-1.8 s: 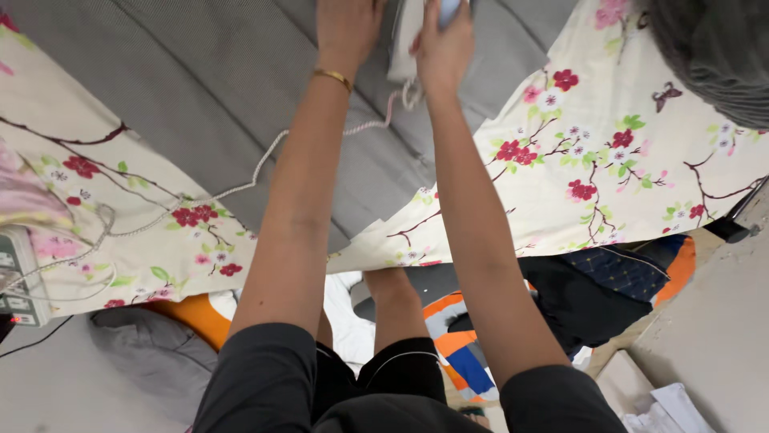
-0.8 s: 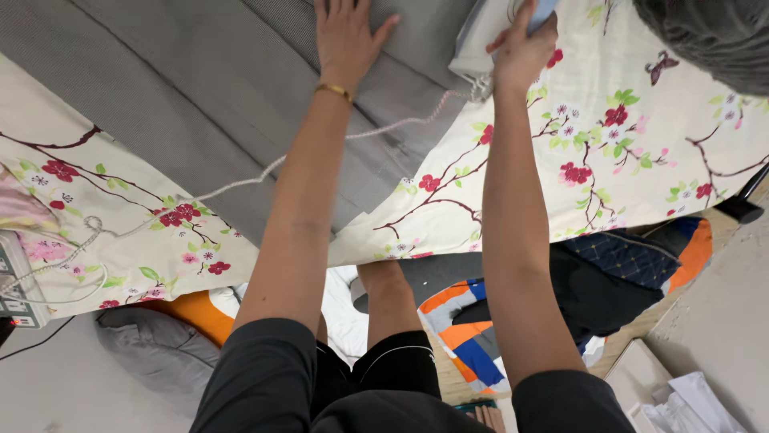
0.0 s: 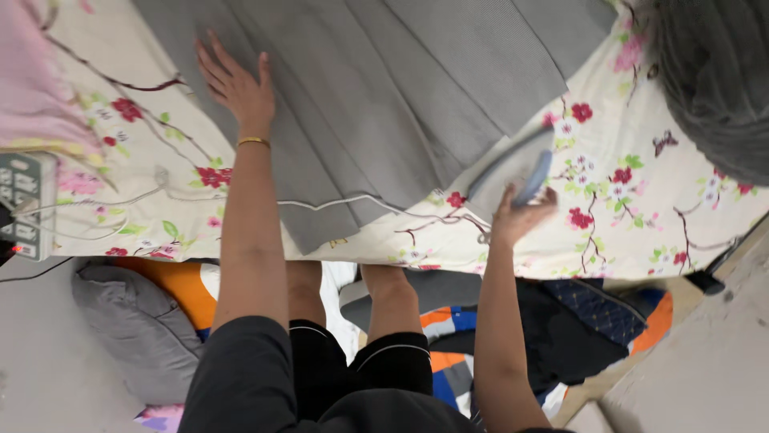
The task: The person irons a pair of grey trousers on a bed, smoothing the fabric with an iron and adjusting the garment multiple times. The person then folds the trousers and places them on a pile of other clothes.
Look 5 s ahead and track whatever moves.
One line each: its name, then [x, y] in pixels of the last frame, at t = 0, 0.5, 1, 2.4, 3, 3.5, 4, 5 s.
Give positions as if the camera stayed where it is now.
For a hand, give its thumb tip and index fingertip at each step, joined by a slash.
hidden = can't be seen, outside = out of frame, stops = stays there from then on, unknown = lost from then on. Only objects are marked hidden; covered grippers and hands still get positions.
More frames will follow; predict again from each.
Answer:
grey pleated garment: [373, 78] [332, 57] [334, 50] outside hidden [421, 203] [286, 75] [300, 151]
left hand: [265, 53]/[210, 33] outside/[152, 3] [277, 54]/[247, 18] unknown
right hand: [518, 183]/[540, 187] [367, 142]/[374, 129] [242, 86]/[275, 42] unknown

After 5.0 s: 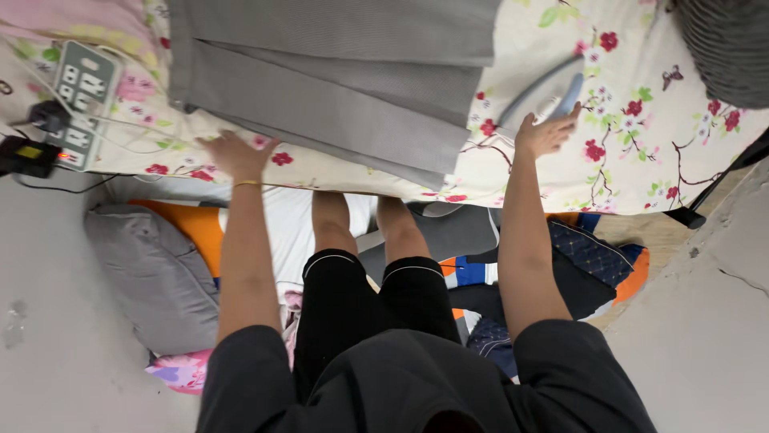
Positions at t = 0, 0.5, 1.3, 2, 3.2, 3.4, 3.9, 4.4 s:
grey pleated garment: [342, 54] [342, 54] [345, 103] [340, 107] [348, 111] [346, 113] [353, 123] [363, 123]
white and blue iron: [547, 101] [514, 154] [508, 195] [514, 169] [518, 139] stops
left hand: [276, 142]/[226, 130] [320, 162]/[294, 130] [346, 157]/[329, 175] [316, 191]/[308, 199] [384, 162]/[382, 168] [386, 174]/[382, 173] [405, 157]/[414, 179] [419, 178]/[418, 180]
right hand: [533, 115]/[581, 103] [520, 168]/[538, 144] [511, 217]/[517, 188] [518, 185]/[539, 168] [429, 192]/[442, 190] [440, 182]/[462, 161] [442, 145]/[449, 142] [451, 139]/[457, 138]

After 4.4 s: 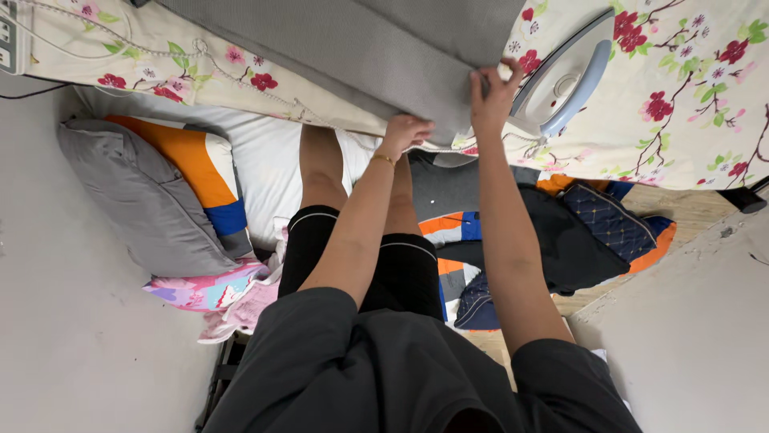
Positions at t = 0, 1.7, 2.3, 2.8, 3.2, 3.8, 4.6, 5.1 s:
grey pleated garment: [367, 42] outside outside outside outside outside outside outside
left hand: [430, 121]/[429, 124] outside outside outside outside unknown
right hand: [475, 74]/[483, 73] outside outside outside outside outside outside outside

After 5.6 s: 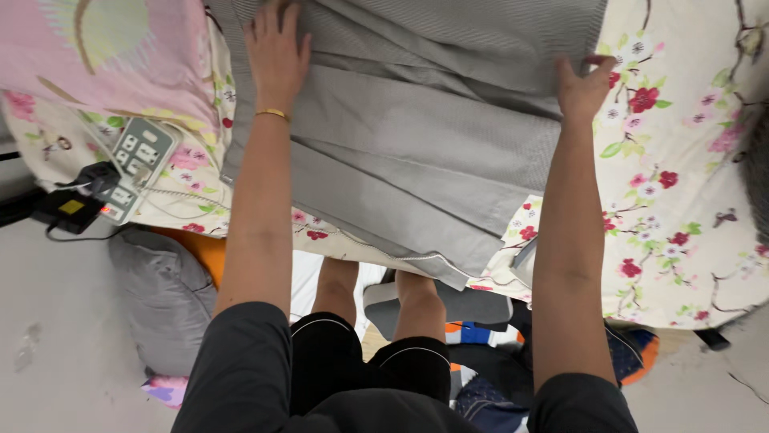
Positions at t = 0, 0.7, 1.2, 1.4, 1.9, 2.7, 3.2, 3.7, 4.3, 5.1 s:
grey pleated garment: [402, 108] [402, 96] [412, 103] [412, 96] [409, 88] [407, 88] [407, 80] [404, 91] [411, 90] [411, 87]
left hand: [305, 38]/[293, 4] [284, 12]/outside unknown
right hand: [566, 55]/[594, 55] outside outside outside outside outside unknown

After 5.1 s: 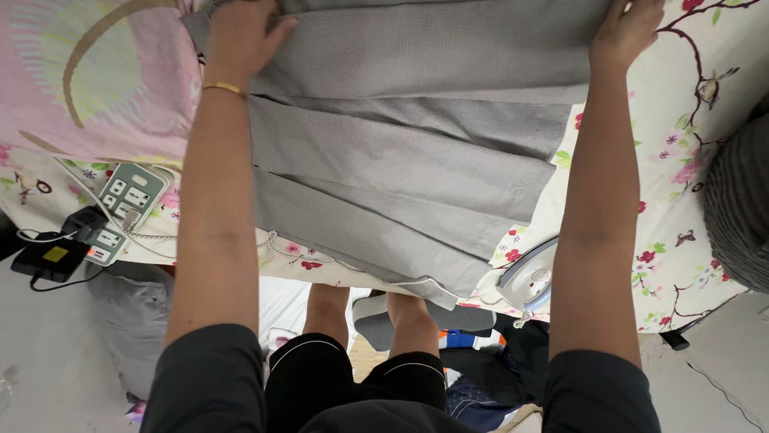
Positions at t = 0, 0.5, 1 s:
left hand: [291, 24]/[272, 20] [273, 33]/[253, 28] [285, 31]/outside
right hand: outside/[629, 1] [641, 5]/outside [601, 39]/[634, 36]

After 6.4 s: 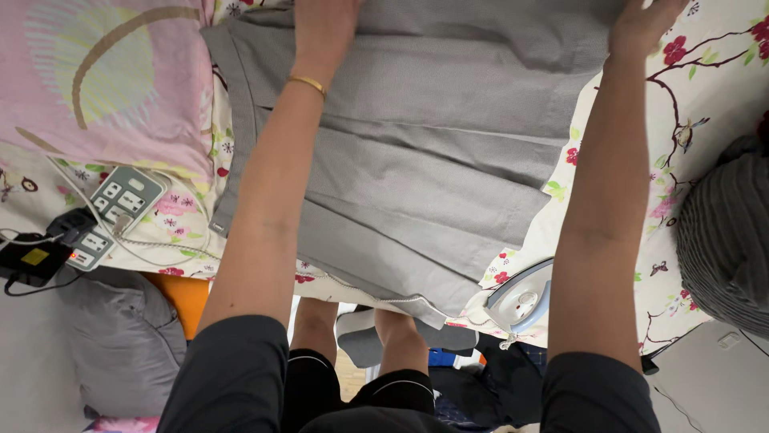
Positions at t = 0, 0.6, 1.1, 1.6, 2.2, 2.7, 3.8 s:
grey pleated garment: [402, 138] [398, 146] [400, 145] [399, 149] [403, 142] [397, 142] [399, 179]
left hand: outside/[347, 3] [386, 61]/[393, 15] [385, 44]/[382, 16] [381, 51]/[383, 36] [350, 26]/[342, 20] [385, 103]/[378, 64] [374, 127]/[376, 101]
right hand: outside [516, 39]/[527, 13] [569, 28]/[600, 9] [594, 78]/[608, 38] [619, 40]/[631, 31] [563, 94]/[586, 99] [522, 166]/[540, 142]

